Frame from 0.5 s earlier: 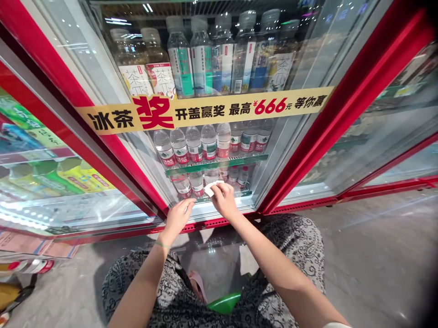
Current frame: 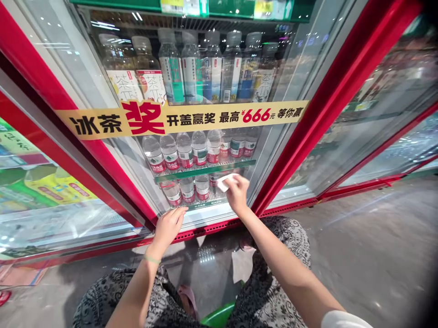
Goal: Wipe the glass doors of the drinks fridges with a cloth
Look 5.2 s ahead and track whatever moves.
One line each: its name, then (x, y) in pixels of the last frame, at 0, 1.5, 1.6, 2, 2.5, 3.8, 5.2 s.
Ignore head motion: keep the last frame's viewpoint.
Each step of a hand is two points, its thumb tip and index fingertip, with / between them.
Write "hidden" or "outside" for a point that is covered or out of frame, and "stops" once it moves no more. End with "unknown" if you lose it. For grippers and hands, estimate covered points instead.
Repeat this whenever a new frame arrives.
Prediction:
white cloth: hidden (234, 201) (249, 200) (220, 207) (202, 209) (155, 205) (153, 211)
left hand: (182, 213)/(188, 209) (184, 219)/(189, 216) (184, 219)/(189, 217) (182, 219)/(188, 216) (171, 214)/(177, 211) (113, 220)/(119, 216) (118, 221)/(124, 217)

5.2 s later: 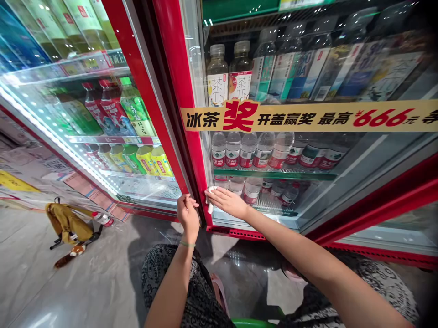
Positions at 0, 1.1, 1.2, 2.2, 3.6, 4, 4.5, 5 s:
white cloth: (210, 199) (281, 191) (273, 192) (332, 198) (237, 204) (226, 204) (270, 192) outside
left hand: (186, 198)/(190, 197) (205, 199)/(207, 198) (207, 199)/(209, 198) (232, 202)/(234, 199) (215, 201)/(218, 199) (202, 197)/(205, 195) (233, 182)/(236, 178) (410, 134)/outside
right hand: (215, 199)/(204, 196) (289, 192)/(283, 186) (277, 193)/(270, 189) (333, 203)/(336, 198) (247, 211)/(241, 205) (226, 210)/(219, 207) (281, 197)/(273, 187) outside

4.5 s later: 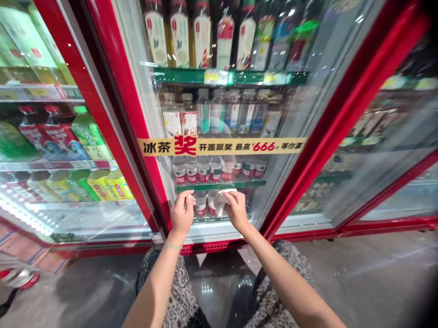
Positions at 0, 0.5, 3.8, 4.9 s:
white cloth: (222, 200) (362, 122) hidden hidden
left hand: (189, 195)/(192, 192) (273, 156)/(281, 151) unknown
right hand: (230, 202)/(223, 195) (357, 113)/(366, 109) unknown

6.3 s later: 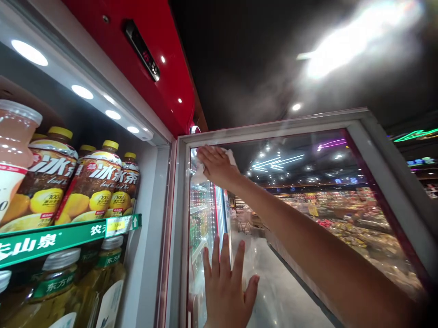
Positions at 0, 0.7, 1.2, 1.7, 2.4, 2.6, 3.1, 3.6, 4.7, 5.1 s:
white cloth: (207, 166) (259, 162) (264, 166) (296, 164) (296, 167) (311, 159) (307, 168) (324, 175) (281, 208) (273, 208)
red-framed glass fridge door with yellow banner: (287, 232) (295, 243) (288, 240) (284, 238) (280, 237) (282, 238) (279, 239) (281, 249) (271, 254) (271, 253)
left hand: (253, 272)/(243, 242) (239, 246)/(236, 226) (217, 206)/(216, 188) (217, 210)/(221, 190) (217, 210)/(223, 190) (218, 210)/(224, 190) (217, 210)/(223, 190) (218, 211)/(222, 190) stops
right hand: (205, 169)/(197, 154) (254, 165)/(247, 148) (269, 166)/(260, 148) (290, 164)/(286, 145) (296, 162)/(298, 143) (306, 159)/(310, 143) (311, 162)/(314, 145) (315, 179)/(314, 161) (282, 204)/(278, 183) (271, 204)/(260, 186)

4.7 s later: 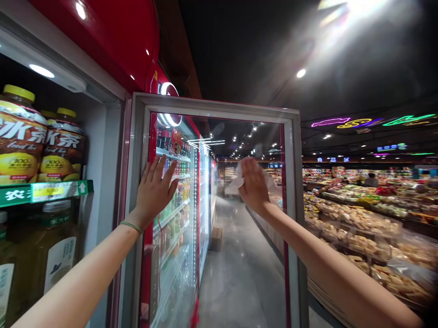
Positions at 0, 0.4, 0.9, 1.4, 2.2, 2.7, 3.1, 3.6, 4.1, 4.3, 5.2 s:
white cloth: (241, 180) (232, 180) (228, 161) (217, 174) (241, 146) (236, 179) (268, 172) (257, 198) (261, 189) (218, 214) (210, 172)
red-framed glass fridge door with yellow banner: (217, 219) (217, 218) (218, 220) (219, 223) (223, 223) (220, 225) (218, 223) (216, 224) (212, 224) (214, 227) (224, 225)
right hand: (244, 177)/(243, 157) (232, 177)/(224, 158) (223, 167)/(218, 146) (215, 169)/(202, 152) (229, 156)/(225, 136) (240, 172)/(232, 151) (263, 174)/(264, 154) (261, 193)/(261, 172) (253, 195)/(256, 175) (228, 205)/(217, 191) (208, 173)/(198, 154)

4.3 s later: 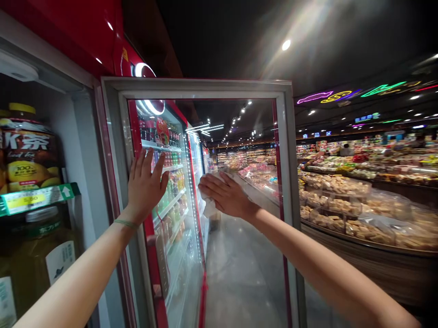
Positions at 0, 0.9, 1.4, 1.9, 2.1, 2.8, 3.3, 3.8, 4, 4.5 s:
white cloth: (214, 199) (201, 160) (201, 141) (194, 153) (192, 150) (180, 143) (155, 159) (151, 141) (144, 164) (153, 149)
red-framed glass fridge door with yellow banner: (211, 211) (221, 208) (223, 204) (224, 204) (223, 203) (228, 199) (238, 196) (228, 199) (227, 201) (236, 206)
left hand: (168, 174)/(166, 154) (166, 173)/(165, 154) (165, 173)/(165, 154) (165, 173)/(165, 154) (164, 173)/(164, 155) (168, 219)/(174, 203) (168, 219)/(174, 203) (169, 220)/(174, 204) (168, 221)/(173, 205) (165, 223)/(169, 209)
right hand: (222, 189)/(210, 177) (199, 161)/(187, 143) (196, 148)/(183, 128) (191, 152)/(175, 134) (192, 149)/(176, 131) (178, 150)/(159, 132) (155, 161)/(135, 147) (144, 151)/(120, 131) (141, 157)/(118, 136) (141, 159)/(122, 136)

